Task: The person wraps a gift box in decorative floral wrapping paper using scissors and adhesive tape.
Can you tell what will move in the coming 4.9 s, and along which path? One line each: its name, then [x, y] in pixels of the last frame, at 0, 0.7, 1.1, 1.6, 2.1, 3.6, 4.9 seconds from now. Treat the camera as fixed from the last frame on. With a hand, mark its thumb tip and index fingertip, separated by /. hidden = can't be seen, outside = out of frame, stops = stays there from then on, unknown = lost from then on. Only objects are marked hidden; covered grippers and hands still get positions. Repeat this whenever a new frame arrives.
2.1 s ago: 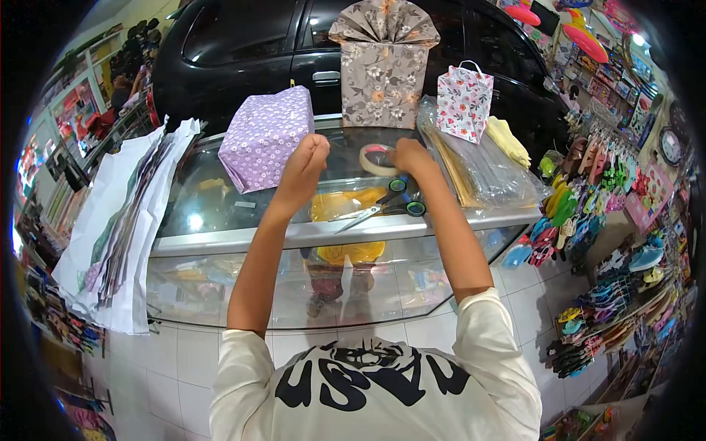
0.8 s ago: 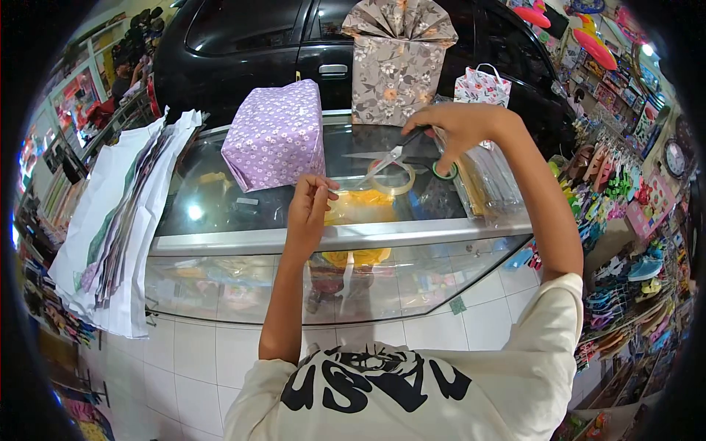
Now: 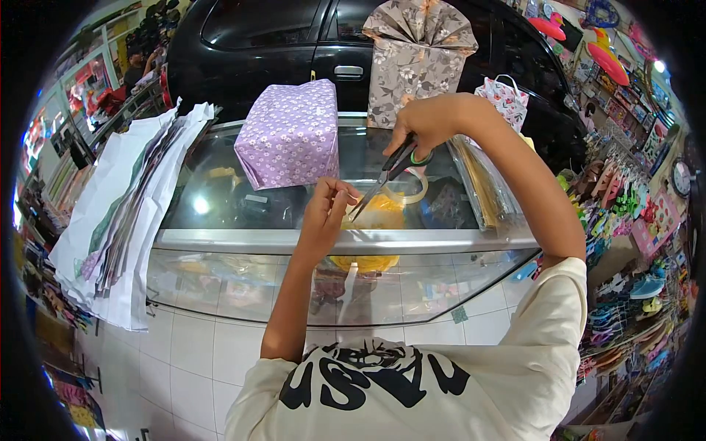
roll of clear adhesive tape: [402, 185] [397, 192] [388, 206] [390, 203] [397, 209] [374, 188] [385, 203]
scissors with black and green handles: [387, 174] [383, 184] [378, 190] [405, 174] [415, 187] [498, 168] [449, 180]
left hand: [344, 191]/[347, 192] [341, 190]/[344, 191] [336, 187]/[339, 188] [366, 185]/[347, 153] [372, 182]/[359, 153] [402, 96]/[380, 53] [421, 118]/[407, 78]
right hand: [423, 165]/[384, 155] [423, 169]/[386, 162] [424, 190]/[384, 166] [446, 189]/[412, 154] [458, 203]/[424, 167] [490, 181]/[480, 158] [399, 183]/[423, 164]

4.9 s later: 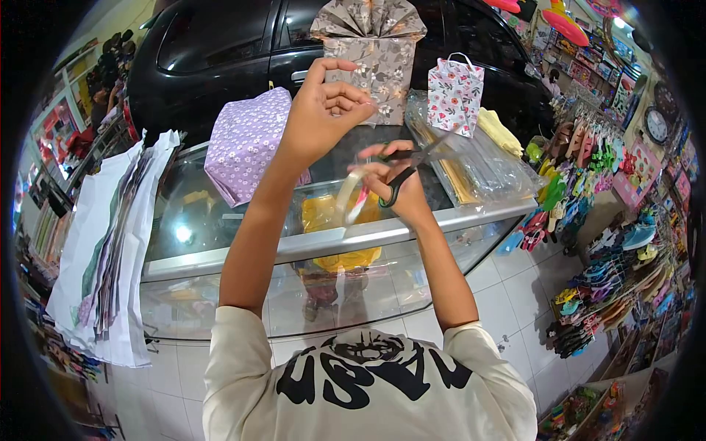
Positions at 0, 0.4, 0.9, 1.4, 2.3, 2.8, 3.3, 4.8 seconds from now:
roll of clear adhesive tape: [353, 197] [376, 197] [370, 193] [342, 175] [353, 183] [377, 195] [345, 185] [333, 189]
scissors with black and green handles: [413, 164] [398, 167] [406, 171] [432, 157] [441, 144] [457, 166] [477, 172] [374, 164]
left hand: [374, 108]/[355, 72] [365, 93]/[337, 49] [352, 84]/[323, 46] [356, 99]/[337, 62] [378, 108]/[374, 64] [379, 178]/[376, 140] [357, 201]/[352, 169] [285, 212]/[267, 204]
right hand: [365, 176]/[386, 154] [363, 182]/[383, 171] [375, 175]/[396, 164] [431, 204]/[456, 178] [446, 187]/[476, 166] [457, 205]/[483, 188] [462, 197]/[503, 200] [301, 218]/[301, 202]

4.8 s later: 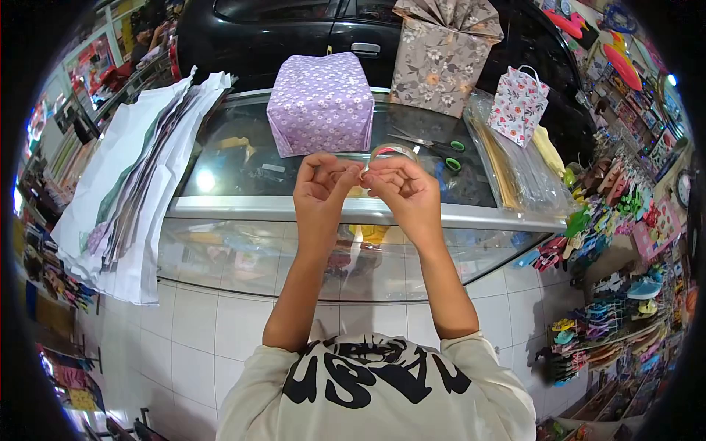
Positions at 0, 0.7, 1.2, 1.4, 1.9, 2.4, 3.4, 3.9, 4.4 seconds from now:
small piece of clear tape: [363, 172] [326, 172] [293, 167] [282, 173] [273, 177] [280, 164] [275, 165] [256, 176] [273, 180]
left hand: [352, 172]/[335, 159] [328, 185]/[301, 158] [286, 174]/[266, 153] [275, 178]/[257, 156] [264, 177]/[244, 149] [271, 169]/[256, 136] [252, 169]/[242, 129] [257, 176]/[239, 131] [268, 183]/[263, 157]
right hand: [369, 181]/[371, 166] [330, 175]/[334, 168] [298, 175]/[298, 165] [288, 175]/[290, 166] [280, 182]/[281, 171] [288, 167]/[290, 159] [305, 167]/[305, 158] [256, 192]/[264, 171] [278, 184]/[276, 175]

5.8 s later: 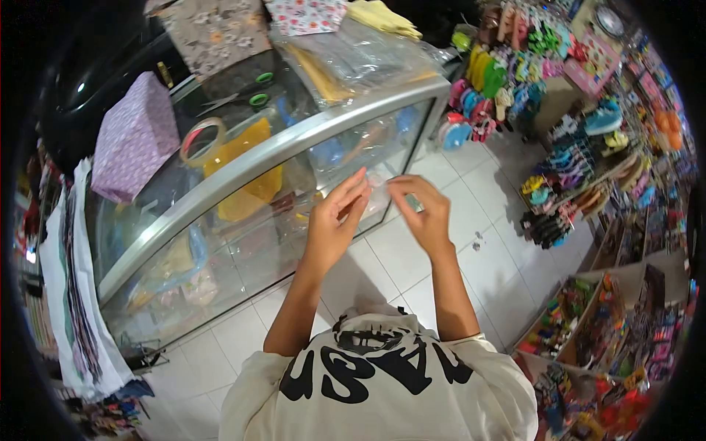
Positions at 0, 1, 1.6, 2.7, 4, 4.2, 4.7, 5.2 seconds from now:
roll of clear adhesive tape: [203, 142] [203, 142] [203, 142] [203, 142] [189, 138] [188, 134] [177, 134] [165, 139]
left hand: [366, 202]/[361, 172] [410, 208]/[409, 206] [396, 233]/[396, 228] [387, 222]/[383, 214] [190, 157]/[181, 141] [190, 150]/[177, 133] [189, 156]/[167, 140] [178, 148]/[159, 128]
right hand: [394, 191]/[394, 187] [436, 193]/[433, 194] [388, 203]/[385, 201] [489, 248]/[460, 234] [222, 91]/[221, 87] [187, 78]/[182, 77] [145, 72]/[132, 63] [129, 73]/[121, 54]

